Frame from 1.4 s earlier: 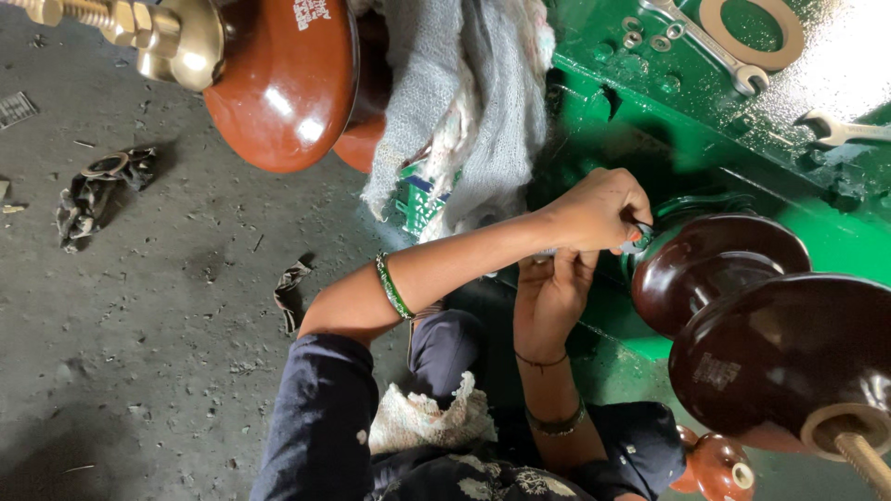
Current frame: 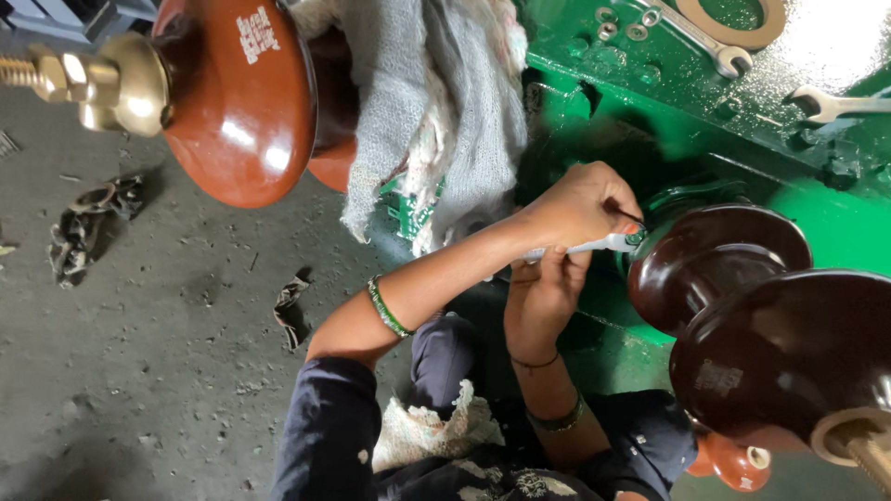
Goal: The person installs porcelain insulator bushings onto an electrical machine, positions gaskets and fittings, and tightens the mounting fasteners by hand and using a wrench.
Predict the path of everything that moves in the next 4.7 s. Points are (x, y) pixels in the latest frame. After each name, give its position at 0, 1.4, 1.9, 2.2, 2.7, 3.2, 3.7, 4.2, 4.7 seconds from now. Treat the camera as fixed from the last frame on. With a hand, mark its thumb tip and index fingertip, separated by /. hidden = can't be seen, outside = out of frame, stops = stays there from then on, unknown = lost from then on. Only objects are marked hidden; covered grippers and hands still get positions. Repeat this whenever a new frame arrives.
silver open-ended wrench: (574, 248) (565, 247) (616, 291) (575, 298) (574, 252) (622, 289) (560, 244) (599, 301) (555, 272)
left hand: (628, 234)/(634, 220) (621, 232)/(631, 218) (634, 237)/(642, 216) (649, 245)/(664, 217) (639, 235)/(650, 222) (640, 245)/(652, 216) (628, 231)/(639, 223) (636, 241)/(646, 224) (622, 236)/(634, 221)
right hand: (560, 244)/(562, 221) (558, 239)/(556, 219) (613, 279)/(599, 283) (580, 289)/(573, 275) (567, 244)/(573, 218) (617, 286)/(607, 285) (550, 245)/(559, 219) (603, 279)/(593, 285) (555, 260)/(557, 237)

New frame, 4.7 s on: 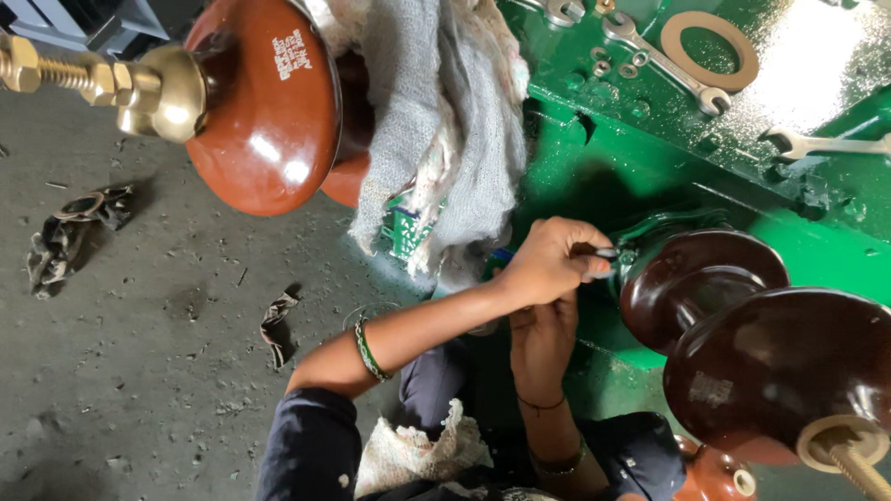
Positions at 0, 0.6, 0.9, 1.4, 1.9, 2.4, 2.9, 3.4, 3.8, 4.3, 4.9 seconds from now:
silver open-ended wrench: (540, 296) (547, 274) (593, 305) (541, 283) (559, 308) (555, 301) (536, 288) (579, 329) (561, 387) (568, 390) (546, 379)
left hand: (603, 264)/(614, 251) (612, 263)/(621, 253) (609, 273)/(622, 240) (586, 255)/(607, 237) (611, 263)/(629, 249) (602, 257)/(617, 227) (606, 261)/(624, 254) (611, 297)/(627, 259) (610, 261)/(627, 225) (636, 282)/(640, 262) (634, 272)/(628, 255)
right hand: (540, 285)/(543, 263) (544, 274)/(550, 250) (593, 304)/(584, 300) (533, 281)/(542, 250) (554, 298)/(567, 269) (552, 289)/(553, 268) (551, 276)/(563, 255) (592, 322)/(591, 296) (553, 384)/(542, 386) (559, 389)/(548, 389) (539, 374)/(538, 369)

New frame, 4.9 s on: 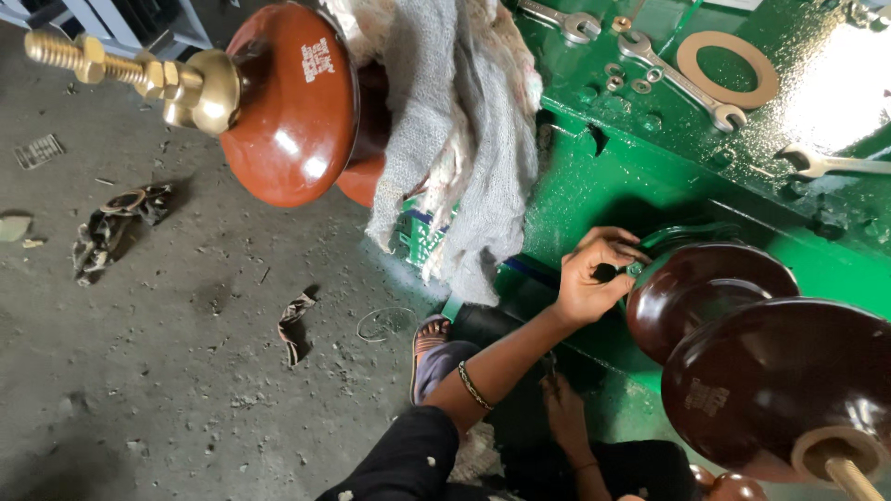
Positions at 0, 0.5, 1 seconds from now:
silver open-ended wrench: (554, 387) (539, 388) (533, 388)
right hand: (548, 382)/(547, 377) (530, 382)/(531, 381) (525, 388)/(527, 383)

